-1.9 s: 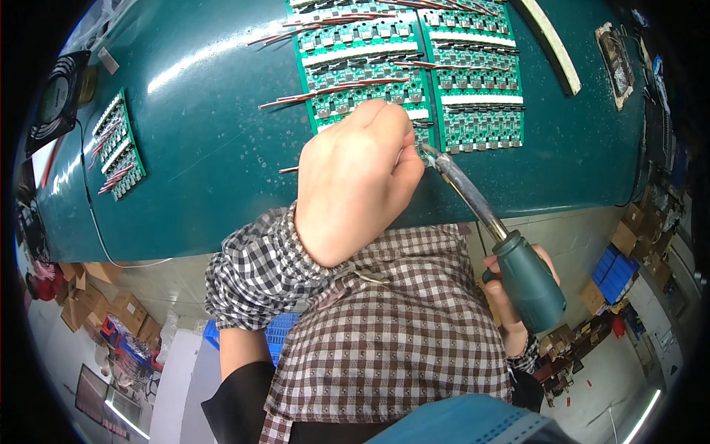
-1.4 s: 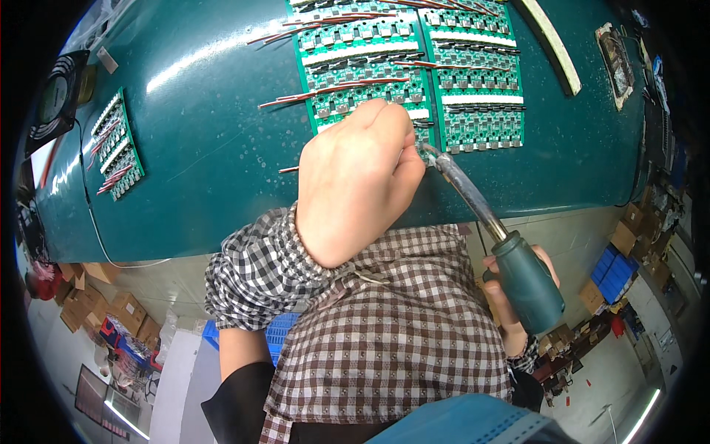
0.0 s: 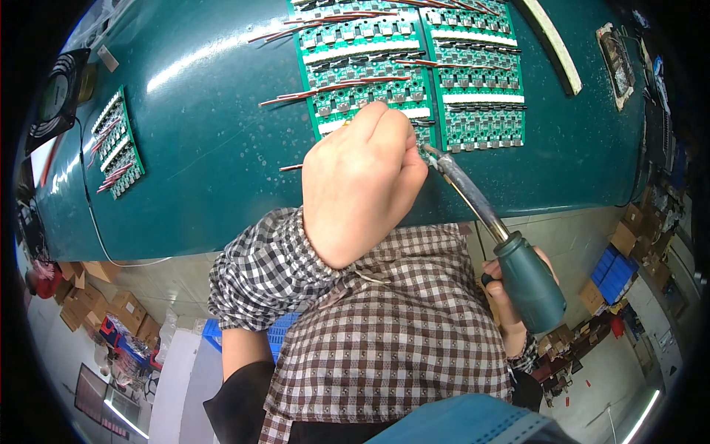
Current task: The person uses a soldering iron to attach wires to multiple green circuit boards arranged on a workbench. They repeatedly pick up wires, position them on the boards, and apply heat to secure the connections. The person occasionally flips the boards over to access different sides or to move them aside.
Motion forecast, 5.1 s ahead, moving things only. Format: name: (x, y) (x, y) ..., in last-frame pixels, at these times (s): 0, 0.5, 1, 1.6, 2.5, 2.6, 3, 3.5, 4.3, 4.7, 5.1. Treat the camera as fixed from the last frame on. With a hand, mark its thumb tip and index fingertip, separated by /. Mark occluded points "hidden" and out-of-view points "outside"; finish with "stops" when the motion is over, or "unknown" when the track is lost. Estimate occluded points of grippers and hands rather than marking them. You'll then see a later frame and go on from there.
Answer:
green soldering gun: (511, 250) (511, 250) (509, 248) (518, 252) (512, 249) (511, 249) (511, 249) (514, 250) (510, 251) (513, 253) (677, 267)
right hand: (470, 284)/(497, 255) (470, 286)/(498, 256) (469, 285)/(497, 255) (478, 285)/(503, 257) (471, 285)/(498, 256) (471, 284)/(497, 256) (468, 285)/(498, 256) (471, 285)/(498, 258) (468, 285)/(496, 257) (480, 285)/(501, 260) (662, 247)/(662, 224)

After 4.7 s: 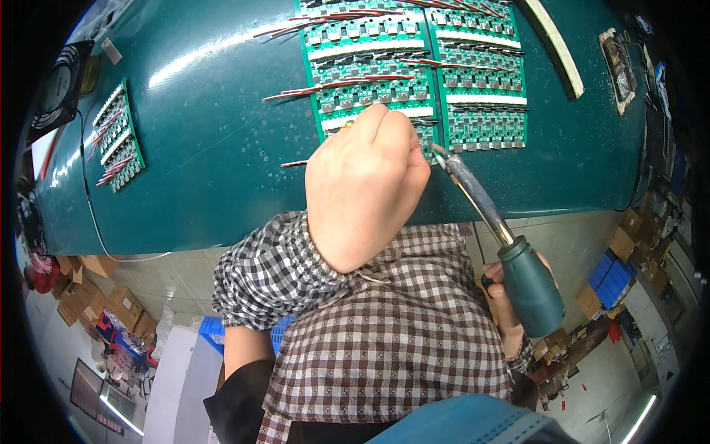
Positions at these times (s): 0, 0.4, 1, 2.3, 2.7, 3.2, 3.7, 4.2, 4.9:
green soldering gun: (515, 253) (678, 267) (615, 231) (512, 258) stops
left hand: (403, 145)/(402, 145) (394, 157)/(391, 152) (394, 147)/(392, 145) (402, 148)/(401, 144) stops
right hand: (482, 284)/(503, 260) (664, 247)/(663, 224) (611, 240)/(602, 211) (466, 291)/(494, 264) (466, 290)/(495, 258) stops

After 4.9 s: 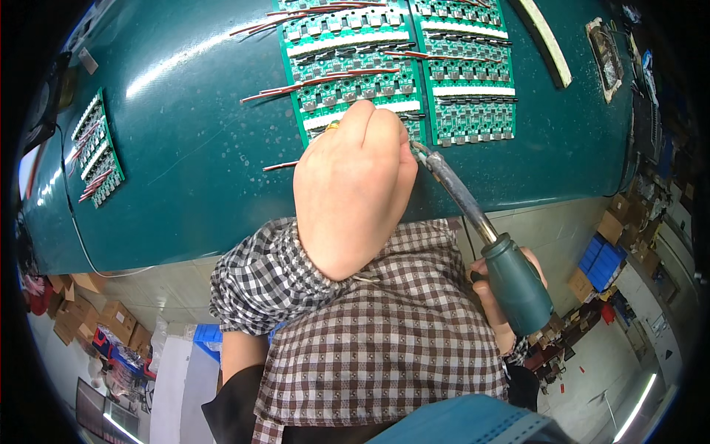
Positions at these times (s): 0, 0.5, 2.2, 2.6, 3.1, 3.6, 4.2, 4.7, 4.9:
green soldering gun: (499, 251) (500, 250) (518, 247) (528, 244) (572, 203) (590, 161) (594, 149) (596, 168) (587, 171)
short red and white wire: hidden hidden hidden hidden hidden hidden outside (373, 53) (416, 104)
left hand: (392, 145)/(392, 141) (392, 145)/(391, 141) (393, 146)/(392, 142) (394, 147)/(393, 141) (378, 165)/(382, 141) (243, 42)/(221, 2) outside (359, 54)/(363, 39) (392, 115)/(394, 104)
right hand: (455, 286)/(487, 250) (457, 286)/(486, 253) (477, 284)/(501, 253) (497, 279)/(511, 250) (572, 230)/(546, 200) (595, 179)/(568, 157) (597, 170)/(571, 152) (602, 195)/(570, 168) (593, 199)/(564, 172)

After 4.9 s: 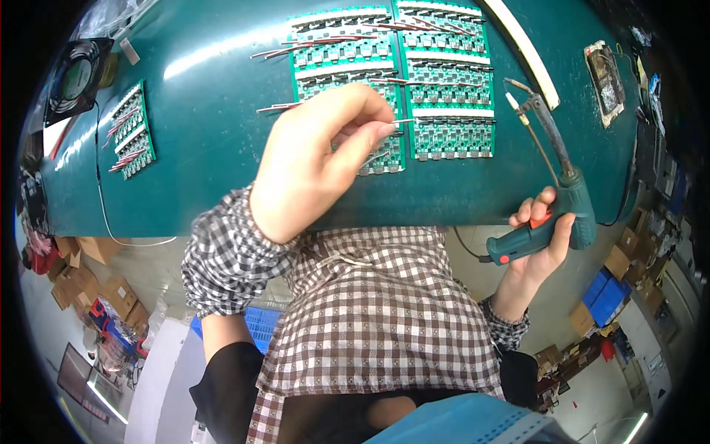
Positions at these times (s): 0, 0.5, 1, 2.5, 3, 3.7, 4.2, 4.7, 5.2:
green soldering gun: (570, 191) (563, 168) (571, 180) (533, 232) (518, 237) (505, 237) stops
short red and white wire: (397, 122) (377, 98) (432, 166) (404, 141) (405, 140) hidden hidden hidden hidden
left hand: (376, 131)/(379, 122) (365, 104)/(365, 96) (396, 164)/(412, 152) (405, 137)/(404, 135) stops
right hand: (575, 218)/(546, 191) (565, 196)/(539, 162) (572, 215)/(546, 178) (513, 269)/(514, 234) (482, 271)/(505, 239) (467, 269)/(487, 247) (466, 269)/(484, 251) (464, 269)/(485, 252) (470, 270)/(488, 254)

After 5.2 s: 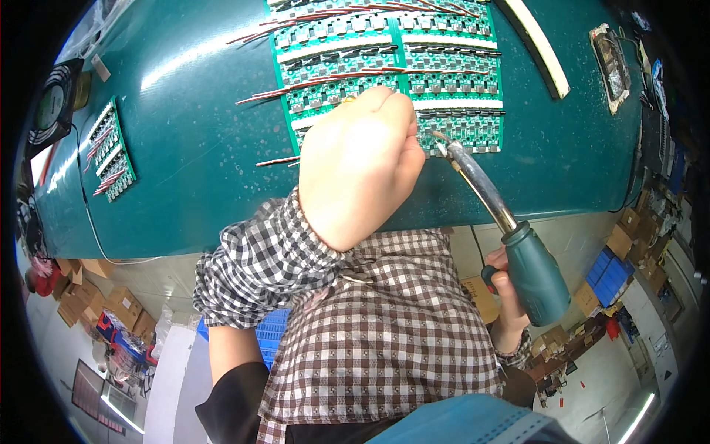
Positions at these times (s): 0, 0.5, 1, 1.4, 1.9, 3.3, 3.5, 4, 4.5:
green soldering gun: (519, 239) (512, 237) (513, 237) (547, 232) (649, 187) (572, 238) (564, 232) (548, 230) (537, 227)
left hand: (399, 134)/(402, 133) (398, 134)/(400, 133) (399, 134)/(401, 133) (402, 138)/(401, 133) (396, 142)/(394, 131) (432, 138)/(434, 105) (395, 144)/(399, 127) (397, 142)/(395, 137) (402, 141)/(402, 138)
right hand: (479, 274)/(497, 254) (471, 273)/(495, 256) (471, 273)/(496, 257) (521, 267)/(532, 234) (637, 173)/(637, 166) (571, 267)/(542, 234) (561, 263)/(536, 232) (535, 270)/(524, 235) (523, 268)/(514, 234)

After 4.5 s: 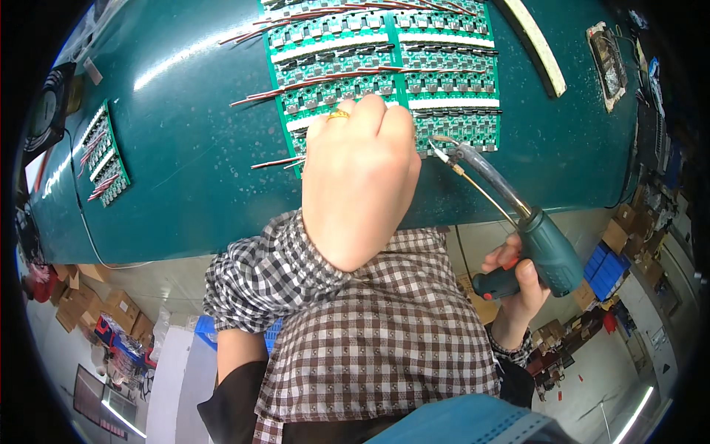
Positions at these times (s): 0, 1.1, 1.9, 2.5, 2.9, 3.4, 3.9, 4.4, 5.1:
right hand: (519, 265)/(510, 232) (513, 264)/(507, 233) stops

